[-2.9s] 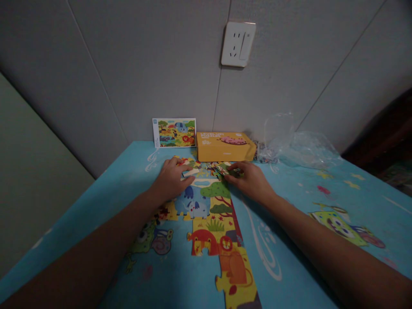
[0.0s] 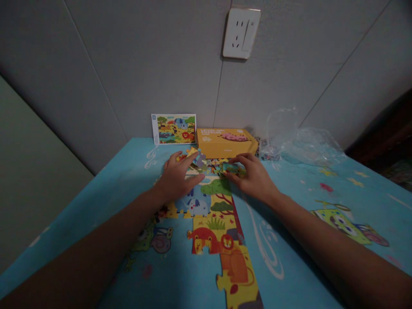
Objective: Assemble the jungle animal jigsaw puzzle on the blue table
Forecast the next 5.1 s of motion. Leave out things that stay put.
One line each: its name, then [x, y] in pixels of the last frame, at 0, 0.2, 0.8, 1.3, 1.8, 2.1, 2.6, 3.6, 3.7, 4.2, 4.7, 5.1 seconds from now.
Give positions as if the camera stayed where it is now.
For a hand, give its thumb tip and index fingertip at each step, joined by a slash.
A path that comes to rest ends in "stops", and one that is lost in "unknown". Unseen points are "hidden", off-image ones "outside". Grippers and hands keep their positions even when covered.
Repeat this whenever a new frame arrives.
green, yellow and blue puzzle piece: hidden hidden hidden [227, 170] [228, 169] [227, 166] [214, 172] [198, 162] [198, 164] hidden hidden hidden
cream, purple and orange puzzle piece: hidden hidden hidden hidden hidden hidden hidden [234, 170] [234, 169] [224, 166] [212, 172] [213, 171]
left hand: [201, 176]/[197, 156] [197, 175]/[193, 162] [201, 178]/[201, 159] [205, 192]/[213, 172] [196, 180]/[193, 161] [197, 176]/[195, 156] [204, 181]/[206, 176] [194, 170]/[192, 160] [192, 170]/[192, 161] [200, 176]/[199, 154] [204, 181]/[206, 163] [202, 176]/[206, 161]
right hand: [228, 173]/[228, 164] [230, 174]/[229, 169] [228, 173]/[231, 164] [221, 178]/[222, 160] [230, 175]/[230, 165] [229, 173]/[229, 162] [221, 182]/[216, 165] [231, 176]/[231, 161] [232, 176]/[232, 163] [228, 174]/[227, 163] [221, 182]/[216, 167] [217, 185]/[217, 168]

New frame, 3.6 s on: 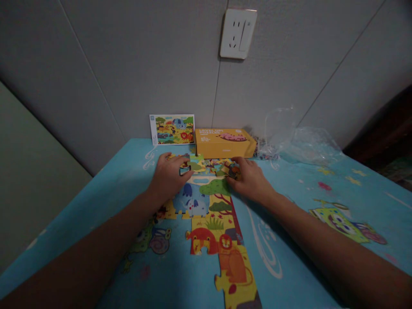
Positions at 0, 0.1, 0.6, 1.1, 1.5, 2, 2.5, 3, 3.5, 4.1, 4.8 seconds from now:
cream, purple and orange puzzle piece: [233, 170] [233, 169] [222, 166] [211, 172] [211, 171] [209, 172] [208, 171] [208, 171] [192, 157] [196, 166] [196, 166]
left hand: [193, 170]/[191, 161] [191, 170]/[191, 162] [199, 176]/[198, 154] [202, 182]/[204, 163] [201, 176]/[205, 162] [201, 175]/[204, 163] [206, 184]/[205, 162] [201, 180]/[205, 161] [191, 165]/[187, 146] [189, 171]/[192, 160] [192, 174]/[193, 159]
right hand: [229, 176]/[230, 161] [230, 176]/[231, 163] [227, 174]/[225, 163] [220, 182]/[214, 168] [215, 185]/[216, 168] [219, 184]/[211, 170] [217, 181]/[209, 167] [219, 181]/[211, 169] [229, 171]/[226, 165] [224, 176]/[224, 174] [222, 177]/[224, 174]

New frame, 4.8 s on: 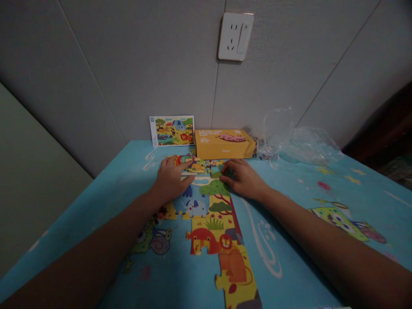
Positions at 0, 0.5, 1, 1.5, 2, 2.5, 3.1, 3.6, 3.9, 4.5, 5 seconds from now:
green treetop and sky puzzle piece: [220, 170] [214, 173] [210, 181] [209, 181] [210, 181] [209, 177] [196, 165] [196, 164] hidden hidden hidden
yellow, teal and purple puzzle piece: hidden hidden hidden hidden hidden hidden hidden hidden [226, 169] [225, 168] [215, 169]
left hand: [192, 174]/[192, 160] [200, 183]/[207, 162] [201, 177]/[212, 167] [198, 175]/[204, 166] [198, 180]/[200, 176] [195, 175]/[198, 174] [188, 164]/[188, 163] [186, 163]/[186, 161] [196, 172]/[194, 176] [200, 184]/[200, 175] [203, 188]/[204, 164]
right hand: [222, 177]/[223, 174] [226, 172]/[221, 174] [223, 178]/[216, 178] [221, 180]/[215, 168] [220, 178]/[214, 169] [223, 175]/[217, 166] [229, 173]/[224, 167] [229, 172]/[225, 167] [225, 174]/[224, 167] [224, 173]/[228, 162] [219, 172]/[221, 166]

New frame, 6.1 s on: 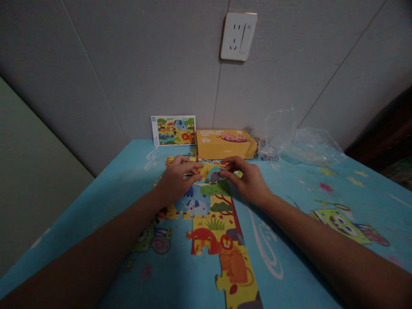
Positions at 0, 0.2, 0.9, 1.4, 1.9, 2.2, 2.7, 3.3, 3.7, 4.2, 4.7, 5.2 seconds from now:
yellow, teal and purple puzzle piece: [212, 173] [201, 157] [190, 156] [194, 162] [198, 160] [199, 160] [199, 160] hidden hidden hidden hidden hidden
orange and yellow animal puzzle piece: hidden hidden hidden hidden [226, 167] [226, 164] [225, 157] [216, 166] [212, 175] stops
left hand: [200, 174]/[202, 166] [191, 162]/[189, 157] [181, 156]/[177, 156] [184, 164]/[186, 163] [193, 171]/[197, 174] [196, 176]/[201, 178] [197, 181]/[206, 175] [200, 180]/[206, 159] [200, 177]/[206, 161] [200, 176]/[202, 173] stops
right hand: [223, 172]/[222, 164] [227, 172]/[226, 160] [225, 176]/[222, 166] [221, 173]/[222, 163] [222, 174]/[221, 162] [224, 171]/[223, 158] [235, 160]/[232, 153] [224, 166]/[227, 167] [219, 170]/[218, 167] stops

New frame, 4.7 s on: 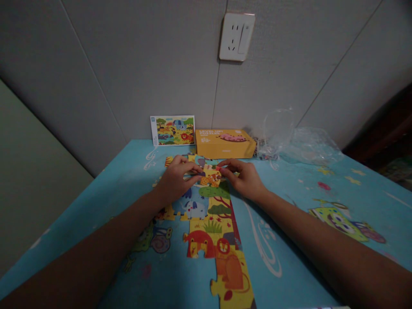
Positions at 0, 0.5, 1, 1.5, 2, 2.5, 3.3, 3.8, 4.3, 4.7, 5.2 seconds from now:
orange and yellow animal puzzle piece: [210, 176] [210, 176] [199, 161] stops
yellow puzzle piece with green plant: hidden hidden [242, 172] [241, 171] [242, 175] [217, 185] [213, 179] [211, 177] stops
left hand: [198, 175]/[201, 173] [199, 176]/[201, 173] [190, 163]/[189, 162] [187, 161]/[187, 159] [191, 168]/[191, 160] [207, 188]/[214, 168] [203, 180]/[204, 178] [200, 179]/[201, 177] [198, 179]/[199, 178] stops
right hand: [220, 170]/[216, 169] [220, 170]/[216, 170] [236, 174]/[247, 165] [236, 175]/[245, 169] [238, 182]/[246, 173] [216, 175]/[214, 180] [222, 173]/[219, 167] [223, 181]/[216, 168] [223, 181]/[217, 166] [224, 181]/[216, 164] [223, 179]/[215, 163]

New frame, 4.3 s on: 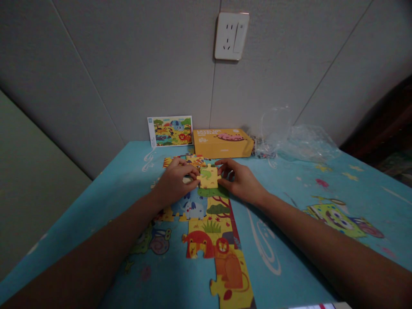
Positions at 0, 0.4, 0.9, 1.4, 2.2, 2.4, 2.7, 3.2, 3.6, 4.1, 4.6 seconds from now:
yellow puzzle piece with green plant: [208, 177] [208, 177] [208, 177] [209, 175] [229, 167] [228, 169] [228, 165] hidden hidden hidden hidden
green and teal puzzle piece: [212, 168] [212, 168] [212, 168] [212, 168] [212, 168] [212, 168] [212, 168] [211, 168] [212, 165] [212, 155] [203, 173]
left hand: [196, 179]/[198, 179] [196, 179]/[197, 179] [195, 178]/[198, 177] [196, 176]/[197, 177] [164, 159]/[163, 157] [167, 159]/[165, 159] [179, 157]/[179, 153] [197, 174]/[201, 165] [196, 174]/[201, 164] [198, 175]/[200, 162] [195, 178]/[202, 158]
right hand: [222, 181]/[215, 166] [222, 181]/[214, 163] [221, 179]/[213, 163] [223, 178]/[213, 163] [233, 168]/[226, 167] [231, 168]/[225, 168] [227, 168]/[228, 166] [211, 179]/[207, 174] [214, 178]/[212, 174] [223, 164]/[213, 161] [219, 180]/[209, 183]

